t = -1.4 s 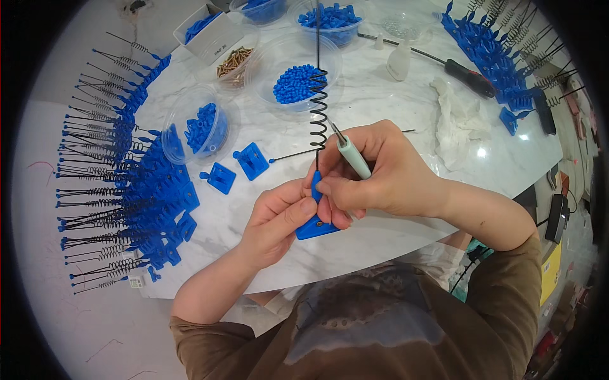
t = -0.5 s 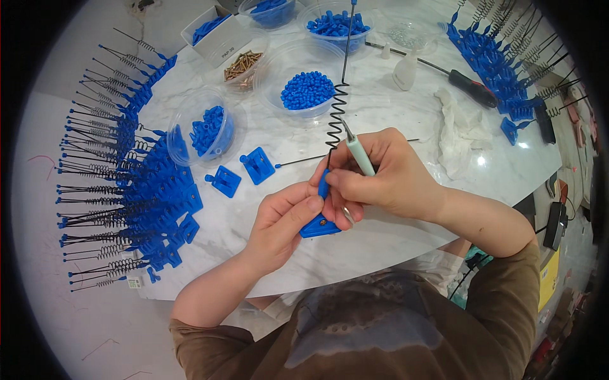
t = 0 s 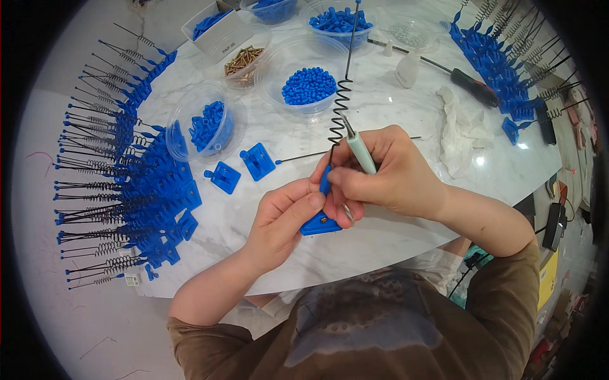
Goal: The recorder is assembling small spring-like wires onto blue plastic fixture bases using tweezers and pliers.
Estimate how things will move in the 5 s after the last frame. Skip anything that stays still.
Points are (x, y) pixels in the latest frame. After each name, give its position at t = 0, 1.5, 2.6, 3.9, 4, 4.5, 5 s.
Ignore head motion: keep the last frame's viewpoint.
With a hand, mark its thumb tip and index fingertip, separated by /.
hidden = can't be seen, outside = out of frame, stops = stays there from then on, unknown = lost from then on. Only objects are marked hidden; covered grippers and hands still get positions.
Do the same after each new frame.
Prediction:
black coiled antenna with blue base: (325, 176) (276, 174) (321, 179) (325, 177) (326, 167) stops
mint green utility knife: (362, 154) (373, 147) (371, 162) (378, 151) (381, 145) (385, 153) (384, 151)
left hand: (316, 195)/(337, 212) (269, 169)/(261, 217) (305, 194)/(334, 202) (316, 207)/(336, 195) (311, 210)/(331, 188) (329, 240)/(340, 192) (310, 228)/(341, 193)
right hand: (336, 179)/(323, 184) (336, 162)/(329, 164) (337, 183)/(331, 177) (337, 165)/(325, 165) (340, 155)/(327, 158) (344, 171)/(330, 161) (345, 175)/(331, 163)

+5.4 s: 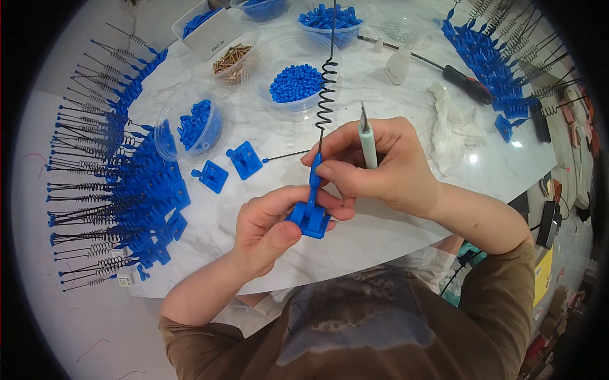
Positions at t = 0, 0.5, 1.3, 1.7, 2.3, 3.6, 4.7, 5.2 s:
black coiled antenna with blue base: (316, 167) (312, 168) (309, 168) (303, 168) (273, 165) (288, 164) (272, 166) (278, 170)
mint green utility knife: (368, 148) (361, 149) (357, 148) (361, 150) (343, 169) (346, 170) (351, 151) (344, 171)
left hand: (290, 227)/(328, 195) (281, 226)/(325, 197) (279, 225)/(322, 196) (272, 214)/(316, 199) (268, 188)/(294, 204) (285, 185)/(305, 200) (256, 188)/(272, 214) (260, 192)/(278, 220)
right hand: (328, 174)/(317, 164) (329, 174)/(316, 168) (327, 175)/(315, 171) (333, 169)/(310, 164) (333, 174)/(329, 152) (340, 173)/(334, 159) (339, 157)/(335, 136) (333, 176)/(327, 155)

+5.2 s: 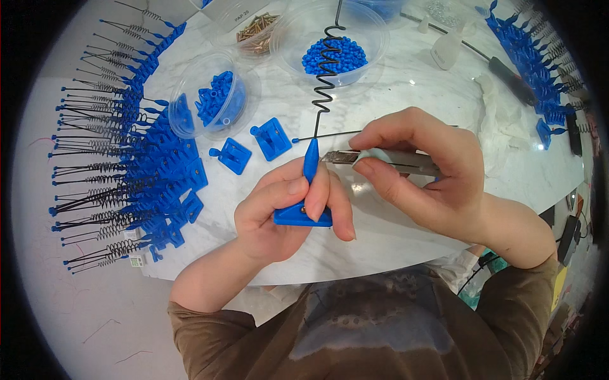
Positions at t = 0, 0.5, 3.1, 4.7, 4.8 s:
left hand: (289, 180)/(307, 212) (300, 176)/(322, 209) stops

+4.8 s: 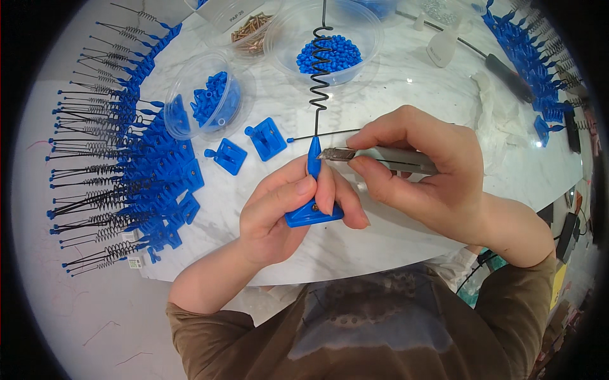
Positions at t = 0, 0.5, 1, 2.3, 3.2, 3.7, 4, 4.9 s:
black coiled antenna with blue base: (314, 151) (314, 151) (314, 151) (316, 152) (330, 158) (333, 161) (328, 163) (301, 146)
mint green utility knife: (386, 158) (387, 159) (387, 158) (388, 158) (385, 150) (380, 150) (385, 147) (376, 146)
left hand: (299, 178)/(321, 208) (298, 178)/(322, 207) (298, 178)/(322, 207) (299, 178)/(324, 207) (314, 185)/(337, 214) (318, 190)/(339, 218) (308, 188)/(328, 220) (276, 156)/(277, 197)
right hand: (373, 167)/(369, 145) (373, 169)/(369, 146) (374, 169)/(369, 146) (373, 169)/(368, 146) (353, 169)/(354, 180) (353, 177)/(353, 179) (357, 165)/(343, 168) (375, 130)/(344, 129)

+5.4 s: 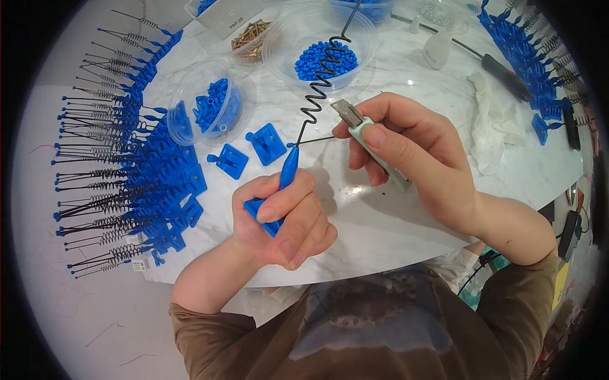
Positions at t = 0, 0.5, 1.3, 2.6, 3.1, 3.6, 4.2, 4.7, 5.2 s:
black coiled antenna with blue base: (290, 162) (322, 168) (349, 159) (308, 159) (304, 152) (305, 150) (298, 148) (295, 151) (300, 163)
mint green utility knife: (371, 145) (393, 133) (410, 120) (423, 120) (423, 123) (425, 122) (427, 126) (418, 129) (370, 139)
left hand: (268, 169)/(256, 213) (316, 189)/(335, 185) (334, 204)/(333, 160) (308, 180)/(314, 153) (304, 170)/(313, 149) (304, 168)/(313, 149) (294, 166)/(307, 146) (289, 165)/(308, 154) (288, 169)/(317, 184)
right hand: (372, 135)/(347, 129) (396, 120)/(365, 107) (379, 118)/(356, 102) (436, 125)/(401, 103) (415, 138)/(392, 109) (405, 146)/(387, 110) (388, 149)/(378, 108) (372, 154)/(369, 115) (375, 141)/(352, 130)

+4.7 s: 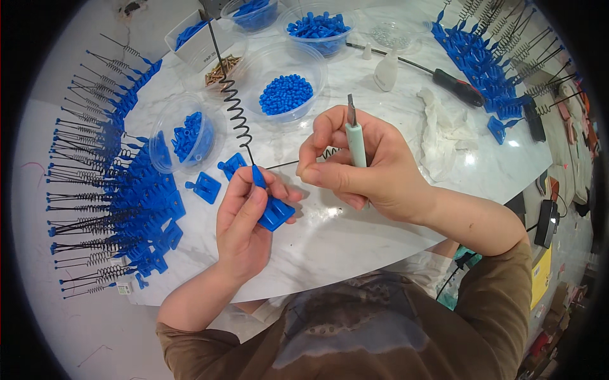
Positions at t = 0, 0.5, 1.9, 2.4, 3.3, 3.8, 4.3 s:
black coiled antenna with blue base: (258, 176) (262, 186) (267, 198) (278, 188) (281, 182) stops
mint green utility knife: (357, 148) (317, 161) (321, 194) (330, 178) (329, 185) stops
left hand: (254, 188)/(269, 178) (252, 191)/(277, 203) (249, 197)/(266, 228) (266, 186)/(294, 210) (262, 182)/(288, 209) stops
right hand: (318, 173)/(315, 141) (320, 163)/(303, 155) (315, 204)/(305, 185) (320, 190)/(306, 171) (313, 189)/(300, 186) stops

